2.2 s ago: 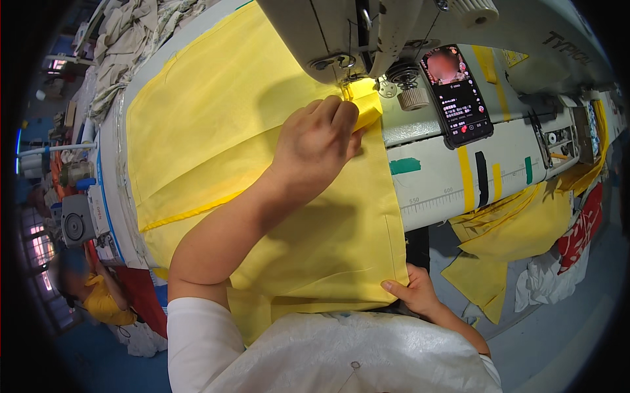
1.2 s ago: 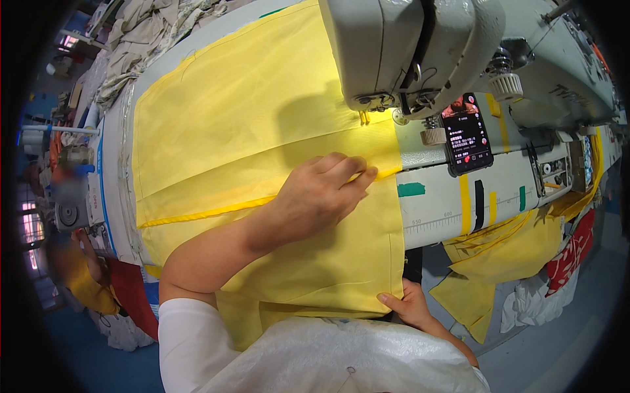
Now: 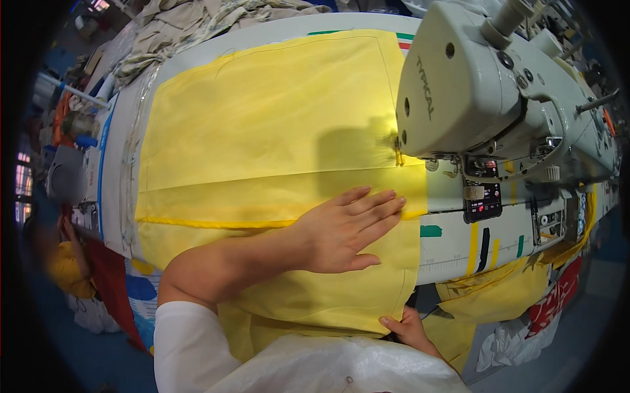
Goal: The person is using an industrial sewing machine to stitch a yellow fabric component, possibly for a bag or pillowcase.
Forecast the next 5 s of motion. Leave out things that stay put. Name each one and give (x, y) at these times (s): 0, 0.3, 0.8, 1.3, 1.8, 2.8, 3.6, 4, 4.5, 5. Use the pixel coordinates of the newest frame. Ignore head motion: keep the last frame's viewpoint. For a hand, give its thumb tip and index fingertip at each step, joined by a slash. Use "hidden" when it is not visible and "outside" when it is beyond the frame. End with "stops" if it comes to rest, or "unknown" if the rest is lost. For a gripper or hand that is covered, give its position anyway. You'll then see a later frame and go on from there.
yellow pillowcase with trim strip: (285, 196) (293, 198) (297, 179) (297, 166) (293, 166) (291, 203) (325, 196) (324, 184) (325, 179) (321, 178)
left hand: (375, 257)/(395, 213) (378, 261)/(405, 216) (380, 237)/(404, 191) (378, 221)/(399, 173) (376, 213)/(397, 168) (179, 181)/(161, 160) (388, 110)/(394, 108) (384, 87)/(385, 86) (394, 82)/(391, 80) (393, 80)/(390, 77)
right hand: (381, 318)/(377, 308) (383, 320)/(379, 309) (388, 312)/(385, 302) (393, 306)/(390, 292) (386, 311)/(381, 302) (378, 322)/(372, 315) (381, 325)/(376, 318) (383, 316)/(378, 309) (387, 317)/(381, 310) (382, 315)/(376, 308)

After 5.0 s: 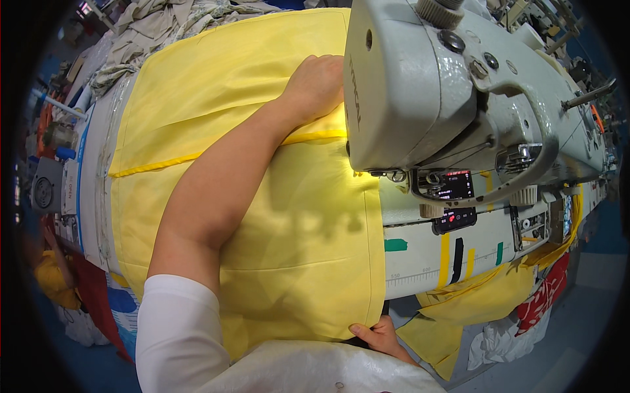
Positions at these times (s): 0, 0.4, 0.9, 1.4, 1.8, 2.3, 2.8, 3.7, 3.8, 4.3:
yellow pillowcase with trim strip: (276, 192) (276, 191) (279, 215) (276, 211) (276, 206) (272, 200) (248, 193) (276, 209) (277, 205) (278, 193)
left hand: (350, 84)/(348, 81) (341, 99)/(339, 79) (349, 135)/(345, 129) (348, 135)/(344, 130) (346, 128)/(342, 121) (347, 123)/(348, 116) (345, 217)/(353, 190) (339, 118)/(341, 108) (341, 119)/(345, 112) (345, 112)/(356, 105)
right hand: (352, 327)/(346, 320) (350, 325)/(344, 318) (352, 330)/(345, 323) (354, 331)/(347, 324) (350, 328)/(344, 321) (342, 325)/(337, 318) (342, 329)/(338, 322) (343, 327)/(335, 317) (341, 327)/(336, 318) (338, 322)/(333, 314)

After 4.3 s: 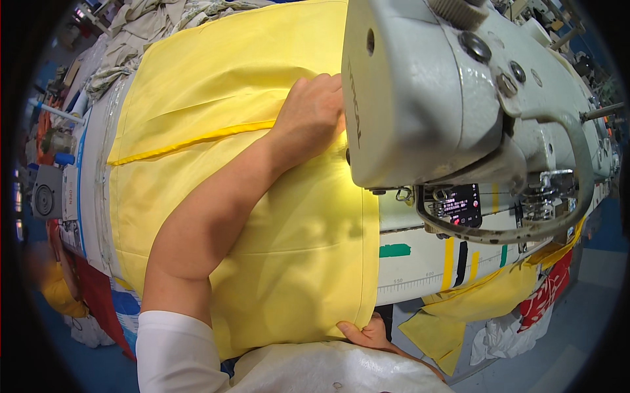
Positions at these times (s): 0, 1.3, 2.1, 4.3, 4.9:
yellow pillowcase with trim strip: (276, 196) (265, 190) (193, 219) hidden hidden
left hand: (344, 111)/(356, 104) (349, 93)/(345, 84) (187, 136)/(185, 118) (167, 288)/(166, 287) (200, 306)/(195, 310)
right hand: (340, 324)/(335, 316) (345, 321)/(340, 312) (329, 326)/(323, 323) unknown

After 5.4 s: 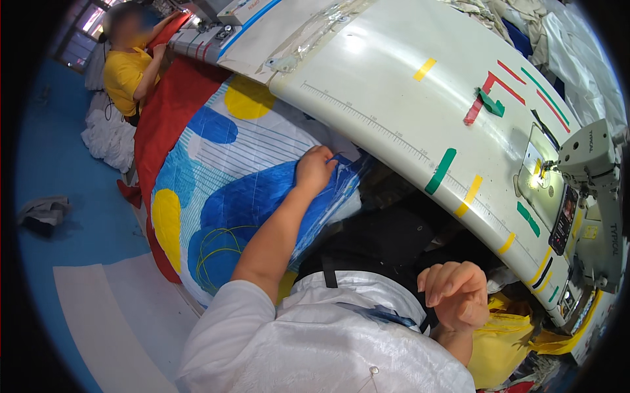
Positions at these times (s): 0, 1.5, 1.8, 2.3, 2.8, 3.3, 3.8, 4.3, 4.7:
blue and yellow patterned quilted panel: (246, 187) (433, 73) (395, 83) (427, 85) (403, 85) (406, 86) (465, 43) (438, 66) (422, 78)
left hand: (331, 159)/(324, 157) (475, 46)/(476, 34) (366, 7)/(361, 6) (402, 3)/outside outside (462, 20)/(458, 10) outside (444, 83)/(449, 55) (321, 53)/(309, 34)
right hand: (464, 311)/(449, 289) (448, 269)/(443, 259) (409, 230)/(403, 219) (432, 262)/(426, 258) unknown

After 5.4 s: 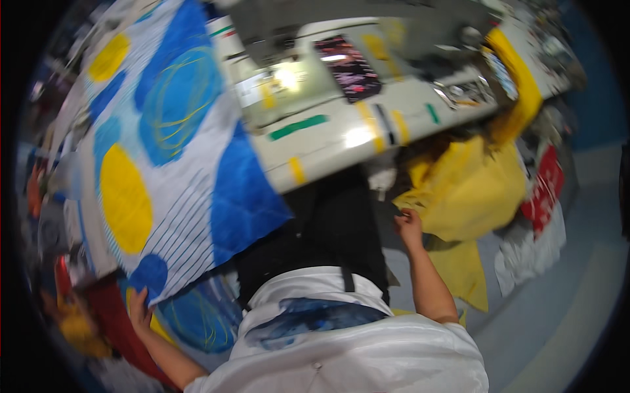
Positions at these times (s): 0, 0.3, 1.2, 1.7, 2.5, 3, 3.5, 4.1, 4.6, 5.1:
blue and yellow patterned quilted panel: (162, 162) (163, 144) stops
yellow hemmed fabric panel: (472, 192) (472, 192) (485, 190) (450, 246) (367, 200) (355, 239) (161, 349) (114, 186) (177, 151) (160, 158)
left hand: (143, 285)/(141, 276) (124, 272)/(118, 274) (261, 205)/(264, 198) (403, 228)/(426, 196) (371, 227)/(347, 191) (289, 223)/(298, 208) (81, 328)/(79, 328) (42, 181)/(44, 185) (102, 129)/(101, 135) (106, 185)/(105, 185)
right hand: (398, 216)/(403, 210) (444, 201)/(450, 200) (515, 192)/(518, 192) (464, 276)/(464, 271) (374, 201)/(373, 194) (436, 230)/(459, 230) (411, 211)/(418, 204) outside (215, 28)/(215, 27) (224, 109)/(215, 81)

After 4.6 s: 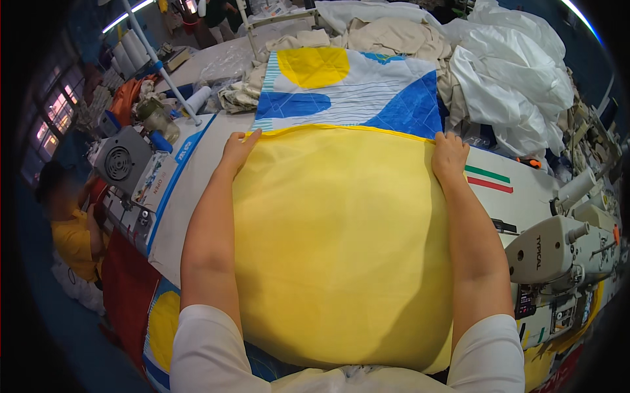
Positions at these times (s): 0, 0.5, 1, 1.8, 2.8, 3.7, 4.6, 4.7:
yellow hemmed fabric panel: (340, 246) (341, 264) (348, 279) (345, 301) (346, 227) (328, 286) (330, 295) (332, 296)
left hand: (253, 134)/(245, 136) (225, 203)/(221, 197) (191, 294)/(192, 291) (189, 305)/(194, 293) (170, 219)/(177, 206) (212, 306)/(216, 300) (206, 308)/(218, 303) (209, 311)/(221, 305)
right hand: (440, 143)/(438, 142) (441, 275)/(456, 249) (431, 369)/(439, 359) (434, 391)/(437, 382) (534, 310)/(519, 307) (464, 354)/(456, 362) (454, 360)/(466, 352) (454, 359)/(467, 352)

